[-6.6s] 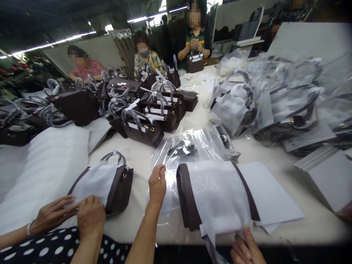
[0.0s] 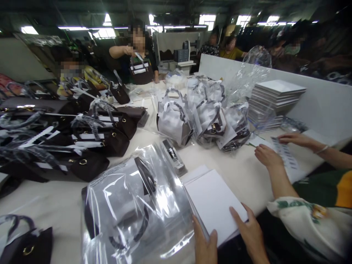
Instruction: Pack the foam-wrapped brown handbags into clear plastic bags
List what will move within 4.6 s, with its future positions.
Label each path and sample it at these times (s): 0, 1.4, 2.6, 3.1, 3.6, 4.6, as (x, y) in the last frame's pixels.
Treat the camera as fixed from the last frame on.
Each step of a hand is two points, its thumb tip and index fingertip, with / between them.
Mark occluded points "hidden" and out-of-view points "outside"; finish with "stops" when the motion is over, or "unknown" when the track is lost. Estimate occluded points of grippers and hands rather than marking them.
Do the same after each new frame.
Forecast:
clear plastic bag with printed warning: (132, 213) (132, 213) (132, 213) (130, 218) (122, 230) (127, 217)
white cardboard sheet: (216, 205) (196, 230) outside outside (130, 257) (107, 194)
left hand: (210, 232)/(193, 219) (166, 245)/(169, 257) outside outside outside unknown
right hand: (233, 208)/(240, 205) (218, 225)/(224, 238) unknown

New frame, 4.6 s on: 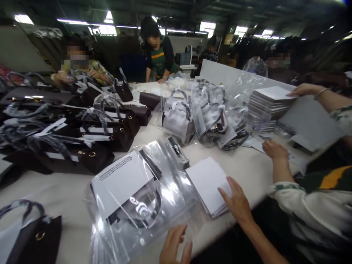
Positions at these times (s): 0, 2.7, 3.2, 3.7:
foam-wrapped brown handbag: (129, 194) (129, 194) (130, 181) (133, 185)
clear plastic bag with printed warning: (137, 205) (140, 192) (136, 183) (139, 187)
right hand: (218, 192)/(223, 182) (171, 221)/(166, 229) unknown

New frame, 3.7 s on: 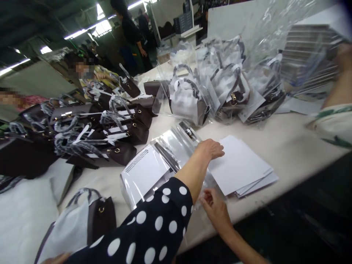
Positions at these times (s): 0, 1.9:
foam-wrapped brown handbag: (151, 172) (146, 221)
clear plastic bag with printed warning: (159, 172) (157, 208)
left hand: (219, 152)/(218, 154) (83, 215)/(90, 226)

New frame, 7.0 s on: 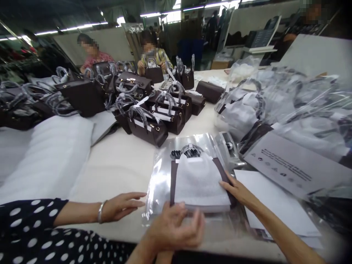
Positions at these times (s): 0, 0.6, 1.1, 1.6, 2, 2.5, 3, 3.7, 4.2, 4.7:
foam-wrapped brown handbag: (199, 182) (200, 181) (203, 188) (206, 188) (207, 187) (201, 182) (201, 180) (200, 178) stops
left hand: (167, 206)/(170, 199) (181, 207)/(180, 204) (178, 199)/(179, 200) (178, 197)/(178, 192) (182, 213)/(188, 209) (184, 210)/(188, 204) (186, 210)/(189, 205) (185, 208)/(190, 205) stops
right hand: (222, 180)/(223, 166) (195, 198)/(185, 192) (198, 211)/(185, 204) (197, 217)/(185, 209) (202, 217)/(192, 208) (232, 194)/(233, 182) (209, 197)/(206, 195) (213, 210)/(205, 203) (243, 155)/(242, 154) (243, 160)/(245, 163)

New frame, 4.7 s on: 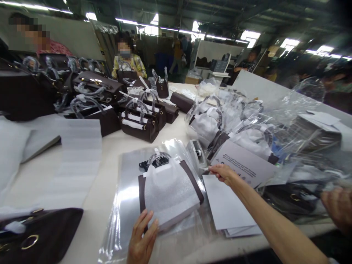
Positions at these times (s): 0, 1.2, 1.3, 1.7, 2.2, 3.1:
strip of clear tape: (206, 169) (166, 224) (159, 225) (157, 228) (157, 222) (160, 230)
right hand: (209, 167)/(211, 170) (176, 214)/(179, 224) (161, 221)/(165, 233) (156, 226)/(158, 227) (158, 218)/(162, 215) (162, 231)/(167, 231)

